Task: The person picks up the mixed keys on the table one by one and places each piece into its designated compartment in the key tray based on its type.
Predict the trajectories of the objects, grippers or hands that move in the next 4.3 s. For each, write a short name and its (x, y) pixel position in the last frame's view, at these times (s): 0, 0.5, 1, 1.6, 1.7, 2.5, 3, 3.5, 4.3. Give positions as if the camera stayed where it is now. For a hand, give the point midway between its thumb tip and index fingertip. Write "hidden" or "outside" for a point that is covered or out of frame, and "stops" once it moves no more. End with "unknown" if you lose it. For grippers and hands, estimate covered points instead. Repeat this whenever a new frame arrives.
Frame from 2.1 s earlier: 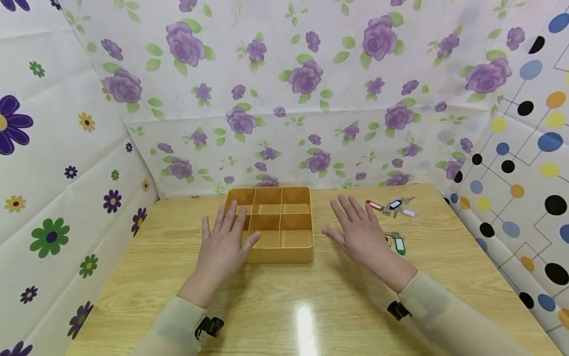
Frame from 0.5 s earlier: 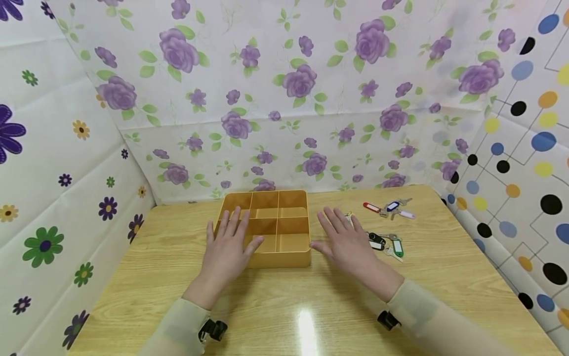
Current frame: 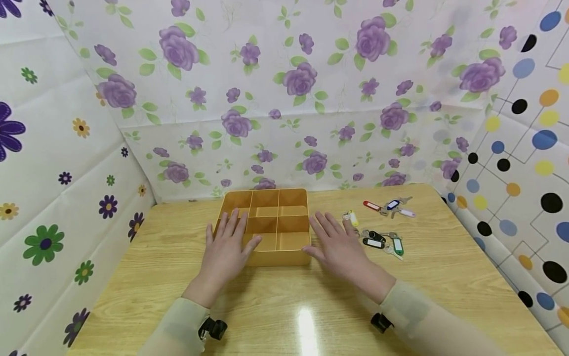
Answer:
orange six-compartment tray: (263, 226) (263, 226) (264, 227) (270, 226) (272, 226) (281, 225) (283, 225) stops

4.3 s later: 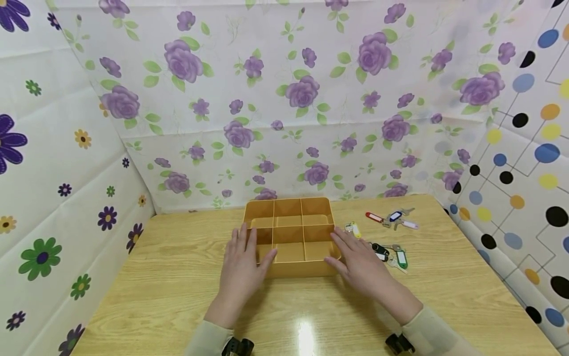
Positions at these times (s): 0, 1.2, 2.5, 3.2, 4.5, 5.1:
right hand: (324, 244) (327, 242) (347, 235) (349, 233) (350, 241) (351, 241)

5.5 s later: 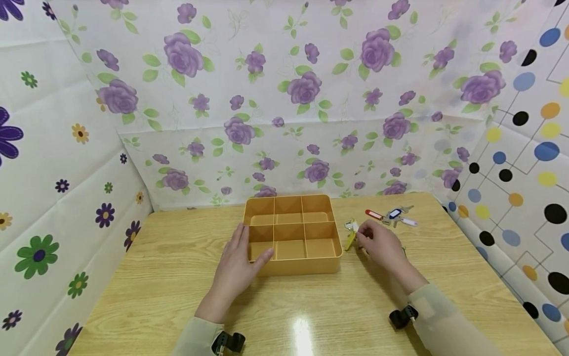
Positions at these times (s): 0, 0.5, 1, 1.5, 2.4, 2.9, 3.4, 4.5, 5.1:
key with yellow tag: (351, 239) (349, 233) (349, 229) (345, 222) (338, 221) (330, 228) (327, 231) (311, 255) (311, 255)
right hand: (352, 233) (351, 228) (351, 224) (349, 219) (343, 217) (335, 222) (331, 226) stops

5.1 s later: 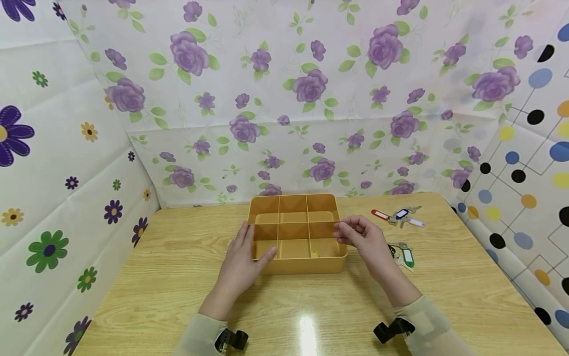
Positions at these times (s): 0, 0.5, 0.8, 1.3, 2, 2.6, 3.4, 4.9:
right hand: (335, 223) (340, 219) (347, 216) (354, 211) (355, 212) (353, 215) (352, 217) (353, 220)

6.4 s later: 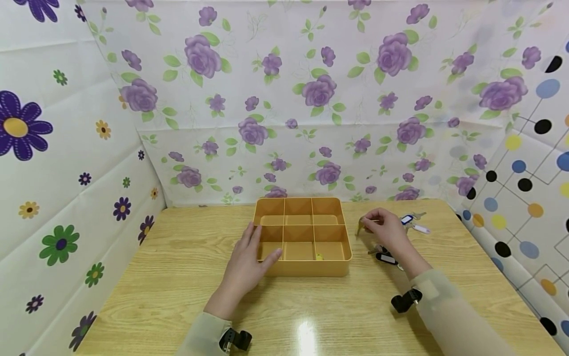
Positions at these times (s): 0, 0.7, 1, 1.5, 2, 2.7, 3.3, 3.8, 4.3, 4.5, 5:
key with yellow tag: (361, 225) (358, 220) (356, 221) (348, 225) (339, 229) (331, 232) (331, 231) (327, 248) stops
right hand: (358, 218) (362, 213) (360, 213) (354, 216) (344, 220) (336, 223) (335, 223) (332, 224) (336, 223) (339, 222) (354, 222)

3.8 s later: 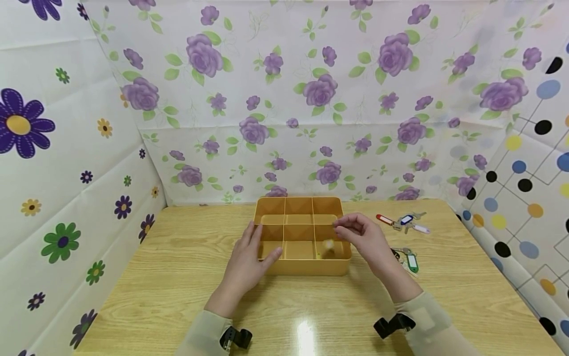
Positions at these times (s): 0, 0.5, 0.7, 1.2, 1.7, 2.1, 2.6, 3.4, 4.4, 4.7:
right hand: (333, 224) (336, 222) (340, 221) (354, 221) (370, 224) (377, 230) (381, 235) (383, 245) (382, 254) (383, 255)

